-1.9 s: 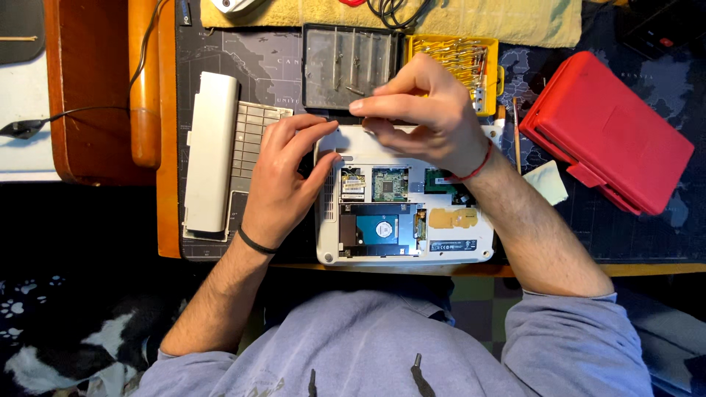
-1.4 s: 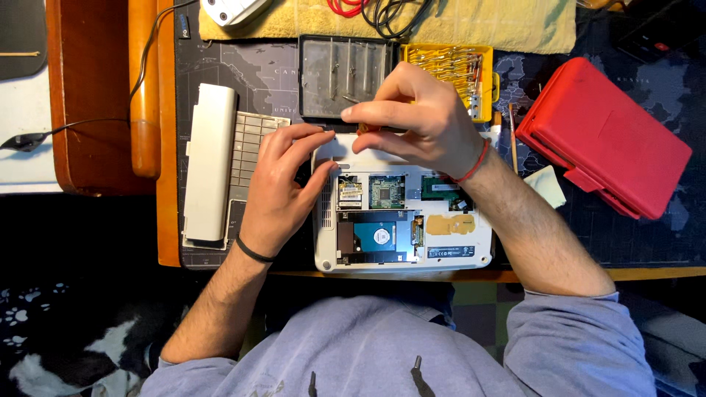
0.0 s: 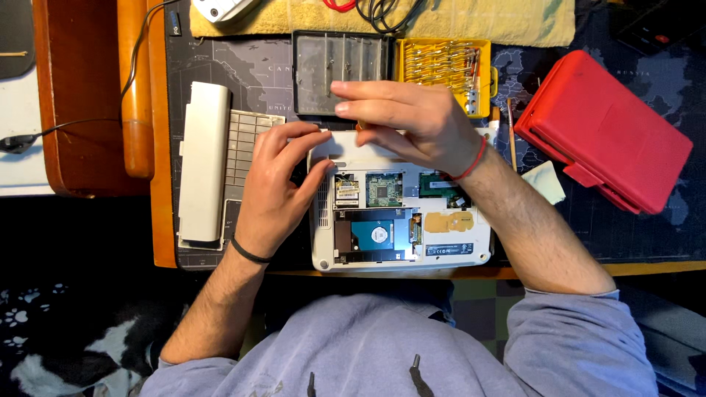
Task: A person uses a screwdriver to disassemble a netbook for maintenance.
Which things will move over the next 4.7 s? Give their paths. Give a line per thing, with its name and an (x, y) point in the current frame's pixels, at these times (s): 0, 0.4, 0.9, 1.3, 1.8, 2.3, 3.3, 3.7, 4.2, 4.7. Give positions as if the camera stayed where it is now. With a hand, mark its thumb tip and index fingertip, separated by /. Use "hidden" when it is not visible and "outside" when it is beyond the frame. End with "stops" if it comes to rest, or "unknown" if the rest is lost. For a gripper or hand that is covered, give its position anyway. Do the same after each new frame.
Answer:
orange screwdriver with yellow cap: (364, 126) (361, 126) (358, 128) (364, 120) (375, 111) (356, 37) (359, 32) (361, 35) (359, 34) (365, 31)
left hand: (330, 161)/(328, 133) (330, 161)/(328, 136) (330, 161)/(328, 135) (329, 161)/(327, 136) (329, 161)/(327, 135) (316, 170)/(315, 142) stops
right hand: (359, 136)/(342, 105) (358, 132)/(342, 117) (351, 137)/(340, 120) (364, 124)/(344, 102) (358, 132)/(366, 99) (350, 50)/(359, 16) (352, 44)/(361, 15) (353, 47)/(362, 14) (351, 46)/(359, 11) (355, 43)/(367, 9)

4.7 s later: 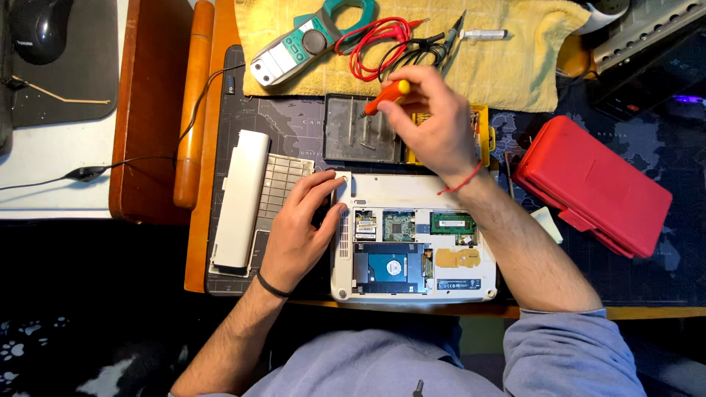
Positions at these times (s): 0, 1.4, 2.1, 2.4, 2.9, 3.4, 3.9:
orange screwdriver with yellow cap: (388, 96) (400, 167) (403, 165) (402, 166) (413, 157) (413, 160) (412, 169)
left hand: (341, 205)/(341, 180) (344, 198)/(345, 182) (346, 190)/(347, 176) (346, 191)/(347, 176) (351, 192)/(351, 178) (361, 196)/(360, 185) (354, 191)/(357, 188)
right hand: (380, 105)/(391, 80) (402, 174)/(404, 152) (405, 171)/(411, 148) (404, 172)/(409, 148) (421, 158)/(428, 135) (423, 161)/(430, 138) (419, 177)/(425, 150)

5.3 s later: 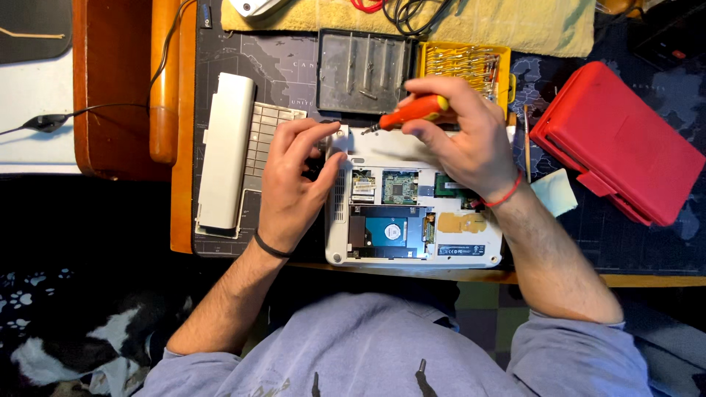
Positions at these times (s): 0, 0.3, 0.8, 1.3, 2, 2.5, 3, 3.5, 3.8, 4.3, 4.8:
orange screwdriver with yellow cap: (409, 112) (383, 104) (379, 101) (366, 109) (352, 112) (351, 127) (353, 127) (358, 112) (363, 113) (360, 110) (357, 107)
tiny metal screw: (363, 133) (352, 128) (351, 125) hidden hidden hidden hidden hidden hidden hidden hidden
left hand: (342, 153)/(337, 126) (337, 158)/(334, 139) stops
right hand: (409, 127)/(415, 85) (377, 117)/(377, 76) (372, 116)/(370, 75) (357, 125)/(346, 73) (365, 110)/(327, 88) (350, 129)/(330, 108) (349, 135)/(333, 108) (353, 133)/(333, 107) (353, 136)/(332, 116) (352, 129)/(324, 112) (348, 128)/(328, 111)

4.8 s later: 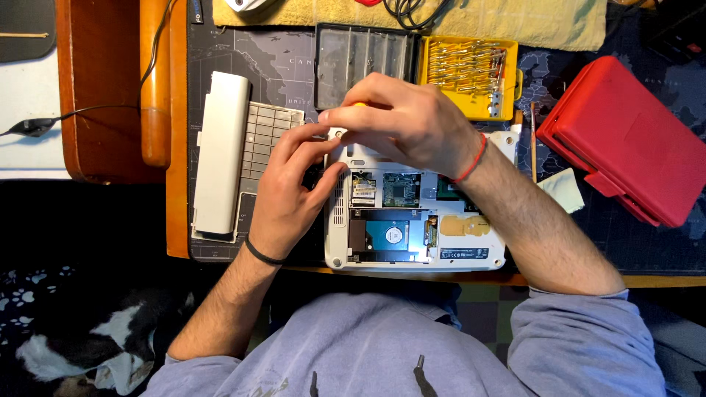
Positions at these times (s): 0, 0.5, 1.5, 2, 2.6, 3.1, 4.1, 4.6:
orange screwdriver with yellow cap: (359, 109) (353, 130) (359, 121) (370, 115) (378, 104) (410, 63) (394, 47) (389, 52)
right hand: (349, 132)/(327, 114) (353, 133)/(327, 114) (349, 137)/(338, 107) (350, 141)/(362, 105) (356, 114)/(367, 93) (400, 74)/(404, 45) (392, 56)/(398, 26) (386, 62)/(390, 30)

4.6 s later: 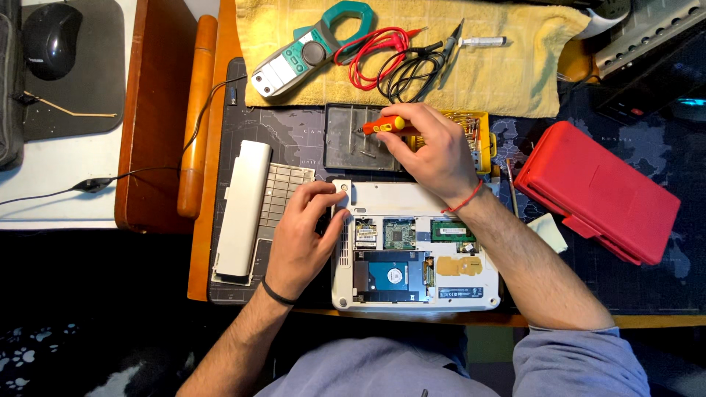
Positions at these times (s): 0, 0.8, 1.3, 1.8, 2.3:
orange screwdriver with yellow cap: (383, 126) (381, 125) (395, 116) (456, 168) (490, 163)
left hand: (345, 210)/(343, 195) (344, 211)/(343, 196) (344, 210)/(343, 196) (374, 216)/(375, 192) (384, 201)/(385, 191)
right hand: (381, 133)/(382, 110) (381, 134)/(383, 111) (397, 121)/(402, 102) (472, 166)/(467, 146) (495, 165)/(499, 146)

